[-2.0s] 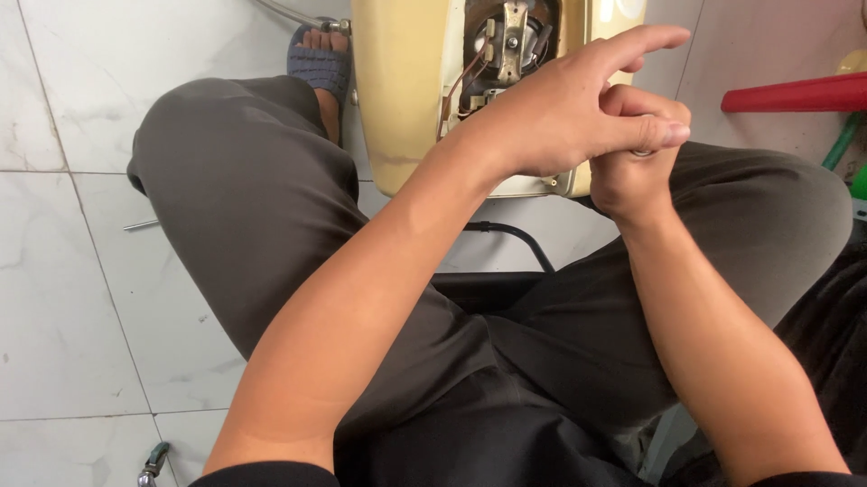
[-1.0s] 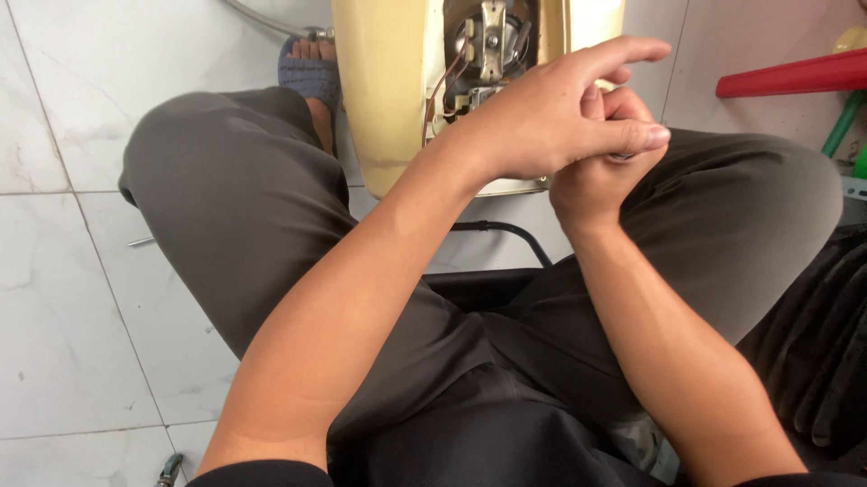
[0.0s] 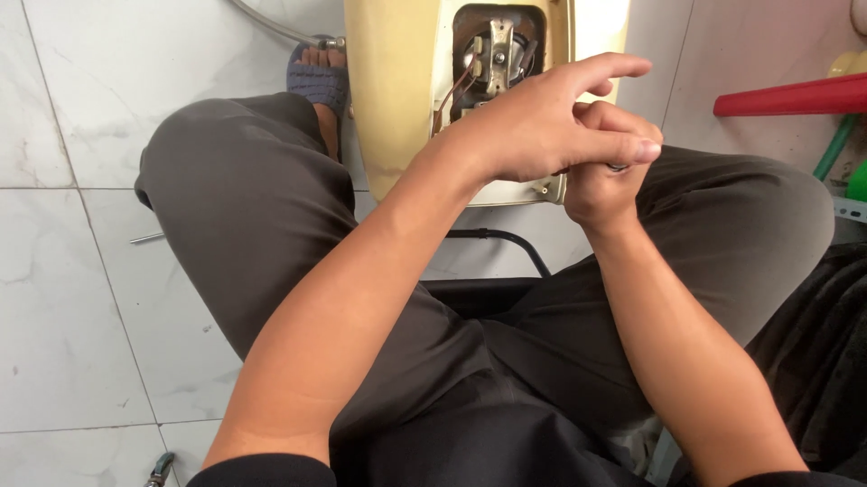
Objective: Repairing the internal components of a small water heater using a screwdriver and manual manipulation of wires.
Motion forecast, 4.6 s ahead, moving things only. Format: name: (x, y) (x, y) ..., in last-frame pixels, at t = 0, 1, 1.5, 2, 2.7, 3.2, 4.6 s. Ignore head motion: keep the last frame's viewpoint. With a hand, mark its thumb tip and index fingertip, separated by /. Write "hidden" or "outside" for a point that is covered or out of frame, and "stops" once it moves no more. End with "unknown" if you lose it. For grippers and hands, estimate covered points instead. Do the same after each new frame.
black and orange screwdriver: (618, 166) (599, 156) (779, 98) (754, 91) (746, 97) (773, 90) (756, 90)
small metal screw: hidden hidden hidden hidden hidden (522, 72) (581, 106)
left hand: (642, 160)/(639, 69) (492, 13)/(501, 0) (474, 16)/outside (475, 16)/outside (482, 7)/outside (513, 82)/(500, 21) (568, 114)/(579, 108)
right hand: (583, 135)/(587, 165) (564, 139)/(564, 144) (784, 58)/(749, 70) (753, 60)/(727, 68) (757, 56)/(721, 68) (861, 42)/(799, 63) outside/(820, 60)

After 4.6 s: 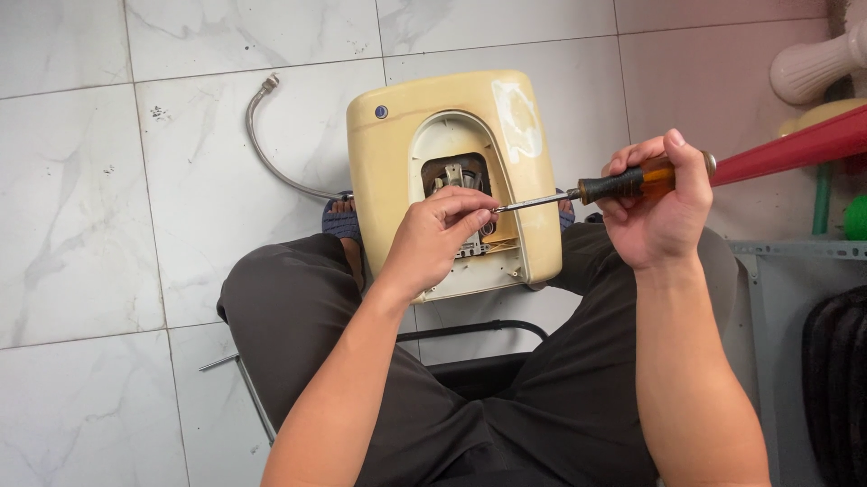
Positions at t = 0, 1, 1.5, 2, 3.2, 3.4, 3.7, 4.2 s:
black and orange screwdriver: (614, 185) (602, 181) (607, 184) (609, 185) (520, 202) (490, 205) (476, 206) (474, 214)
left hand: (486, 217)/(497, 211) (488, 217)/(494, 205) (488, 219)/(493, 206) (493, 230)/(496, 216) (444, 244)/(465, 227) (435, 241)/(456, 231) (431, 241)/(448, 239) (431, 246)/(439, 248)
right hand: (677, 136)/(647, 162) (659, 132)/(625, 150) (651, 148)/(629, 152) (656, 147)/(633, 153) (503, 189)/(504, 192) (468, 198)/(472, 203) (447, 201)/(455, 206) (448, 212)/(456, 214)

